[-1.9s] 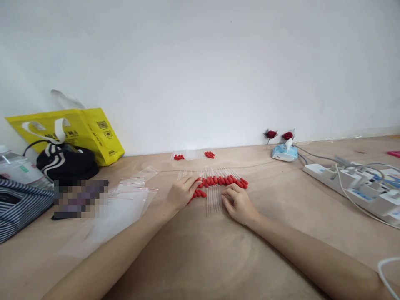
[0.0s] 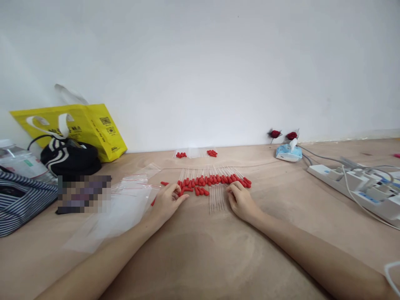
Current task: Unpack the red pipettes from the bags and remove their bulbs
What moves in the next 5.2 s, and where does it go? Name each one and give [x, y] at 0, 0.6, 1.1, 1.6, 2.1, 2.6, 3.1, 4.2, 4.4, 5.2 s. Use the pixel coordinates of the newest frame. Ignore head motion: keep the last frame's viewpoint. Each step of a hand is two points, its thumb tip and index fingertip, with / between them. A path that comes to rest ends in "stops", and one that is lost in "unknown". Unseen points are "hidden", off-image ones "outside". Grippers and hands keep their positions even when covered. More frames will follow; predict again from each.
red pipette bulb: [154, 202] [154, 202] [155, 200] [156, 198] [171, 195] stops
glass pipette with red bulb: hidden hidden hidden hidden [221, 179] [213, 189] [211, 207] [212, 195] [199, 188] hidden
left hand: [188, 196]/[181, 197] [168, 176]/[172, 174] [176, 184]/[179, 184] [157, 199]/[160, 197] [172, 192]/[172, 191] [182, 195]/[184, 189] [205, 209]/[208, 207] [185, 192]/[190, 189] [182, 188]/[186, 184] [198, 183]/[195, 185]
right hand: [230, 192]/[227, 195] [225, 195]/[222, 198] [226, 195]/[223, 197] [228, 184]/[228, 183] [219, 180]/[221, 183] [227, 192]/[222, 189] [219, 213]/[214, 205] [215, 197]/[216, 195] [199, 190]/[205, 191] [226, 182]/[230, 189]

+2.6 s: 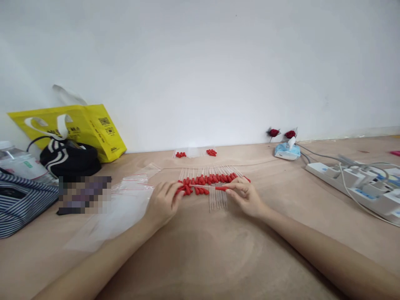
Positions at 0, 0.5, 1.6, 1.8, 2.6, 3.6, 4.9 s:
glass pipette with red bulb: [212, 187] [211, 205] [212, 193] [199, 186] hidden hidden hidden
red pipette bulb: hidden hidden hidden hidden [189, 181] [202, 208] [199, 209]
left hand: [182, 194]/[184, 188] [205, 207]/[208, 205] [185, 191]/[190, 188] [182, 187]/[186, 183] [197, 182]/[195, 184] [198, 208]/[197, 210] [197, 209]/[196, 216]
right hand: [227, 190]/[221, 188] [219, 211]/[213, 203] [214, 195]/[216, 193] [198, 188]/[205, 190] [226, 181]/[230, 187] [219, 204]/[215, 192] [223, 207]/[221, 207]

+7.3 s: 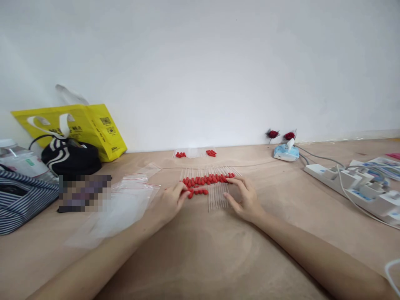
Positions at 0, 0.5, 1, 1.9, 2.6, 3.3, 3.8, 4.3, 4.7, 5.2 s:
red pipette bulb: [183, 191] [200, 206] [198, 206] [155, 188] [164, 193] [164, 193] [164, 193] [164, 193] hidden hidden
clear glass pipette tube: [196, 186] [215, 204] [216, 205] [232, 186] [229, 196] hidden hidden hidden hidden hidden
red pipette bulb: hidden [176, 185] [176, 185] [176, 185] [173, 182] [200, 207] [200, 211] [190, 204] [170, 181] hidden
clear glass pipette tube: hidden [180, 175] [180, 175] [180, 175] [176, 173] [214, 206] [214, 210] [219, 201] [238, 188] [232, 196]
left hand: [187, 191]/[186, 194] [203, 209]/[205, 203] [196, 206]/[197, 210] [164, 187]/[161, 188] [175, 179]/[171, 187] [199, 209]/[199, 210] [201, 211]/[199, 214] [188, 205]/[192, 206] [172, 184]/[171, 181] [182, 179]/[177, 184]
right hand: [227, 195]/[226, 181] [216, 207]/[210, 204] [224, 206]/[219, 206] [240, 193]/[235, 191] [232, 193]/[230, 193] [216, 209]/[212, 204] [219, 209]/[214, 209] [228, 202]/[224, 201] [245, 192]/[240, 190] [235, 194]/[232, 193]

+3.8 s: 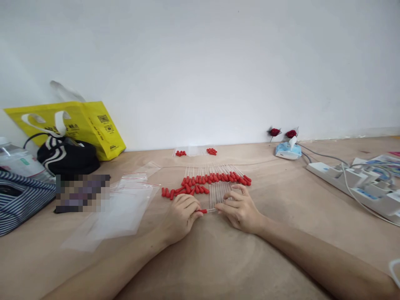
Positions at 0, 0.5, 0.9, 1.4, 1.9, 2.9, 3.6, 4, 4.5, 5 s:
red pipette bulb: [202, 212] [191, 205] [170, 180] hidden hidden hidden hidden hidden hidden hidden
clear glass pipette tube: [216, 210] [221, 200] [240, 187] [234, 195] [233, 196] hidden hidden hidden hidden hidden
red pipette bulb: hidden hidden hidden hidden [179, 180] [204, 208] [196, 205] [178, 183] [172, 190] hidden
clear glass pipette tube: hidden hidden hidden hidden [182, 169] [216, 207] [223, 202] [241, 188] [236, 195] [236, 196]
left hand: [202, 211]/[200, 215] [188, 205]/[192, 206] [172, 184]/[171, 180] [182, 178]/[177, 183] [180, 172]/[177, 178] [205, 210]/[208, 206] [192, 205]/[197, 204] [179, 188]/[179, 183] [177, 180]/[175, 183] [188, 176]/[186, 179]
right hand: [221, 209]/[215, 209] [229, 202]/[225, 201] [247, 191]/[242, 189] [237, 194]/[233, 192] [233, 196]/[233, 195] [217, 207]/[213, 206] [229, 202]/[224, 200] [248, 193]/[241, 191] [241, 194]/[234, 195] [243, 192]/[237, 191]

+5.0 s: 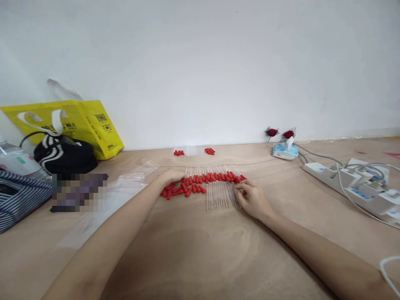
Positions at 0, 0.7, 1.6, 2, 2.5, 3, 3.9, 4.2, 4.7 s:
red pipette bulb: [183, 180] [198, 207] [185, 206] [167, 183] hidden hidden hidden hidden hidden
clear glass pipette tube: [186, 171] [212, 205] [223, 200] [233, 185] [225, 194] hidden hidden hidden hidden
red pipette bulb: hidden hidden hidden [188, 180] [188, 180] [186, 179] [199, 206] [199, 210] [200, 210]
clear glass pipette tube: hidden hidden hidden [189, 171] [189, 171] [188, 170] [213, 205] [212, 208] [213, 208]
left hand: [185, 176]/[183, 179] [195, 209]/[196, 212] [186, 207]/[190, 212] [171, 185]/[173, 179] [186, 178]/[183, 181] [189, 169]/[187, 172] [201, 209]/[205, 206] [200, 209]/[200, 213] [199, 210]/[200, 216]
right hand: [239, 191]/[234, 191] [212, 211]/[207, 201] [226, 201]/[222, 200] [236, 188]/[228, 187] [225, 193]/[221, 194] [232, 187]/[227, 187] [213, 207]/[206, 204] [216, 207]/[211, 208] [218, 208]/[213, 209]

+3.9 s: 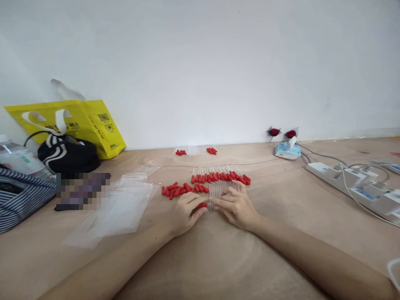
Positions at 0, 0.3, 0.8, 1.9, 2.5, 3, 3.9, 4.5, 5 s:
red pipette bulb: [202, 205] [203, 209] [204, 209] [161, 183] hidden hidden hidden hidden hidden
clear glass pipette tube: [216, 204] [216, 207] [217, 208] [228, 185] [225, 195] hidden hidden hidden hidden
red pipette bulb: [193, 179] [193, 179] [193, 179] [193, 179] [193, 179] [192, 177] [203, 206] stops
clear glass pipette tube: [194, 171] [194, 171] [194, 171] [194, 171] [194, 171] [192, 167] [215, 204] stops
left hand: [205, 208]/[208, 205] [203, 209]/[204, 212] [203, 209]/[204, 215] [164, 186]/[162, 180] [187, 179]/[183, 181] [197, 166]/[195, 163] [204, 206]/[209, 201] [201, 208]/[208, 210] [199, 208]/[206, 208]
right hand: [217, 206]/[210, 203] [220, 206]/[214, 207] [222, 207]/[216, 208] [230, 191]/[222, 188] [226, 193]/[223, 193] [226, 196]/[225, 193] [216, 205]/[211, 204] [221, 205]/[213, 207] [222, 204]/[217, 206]

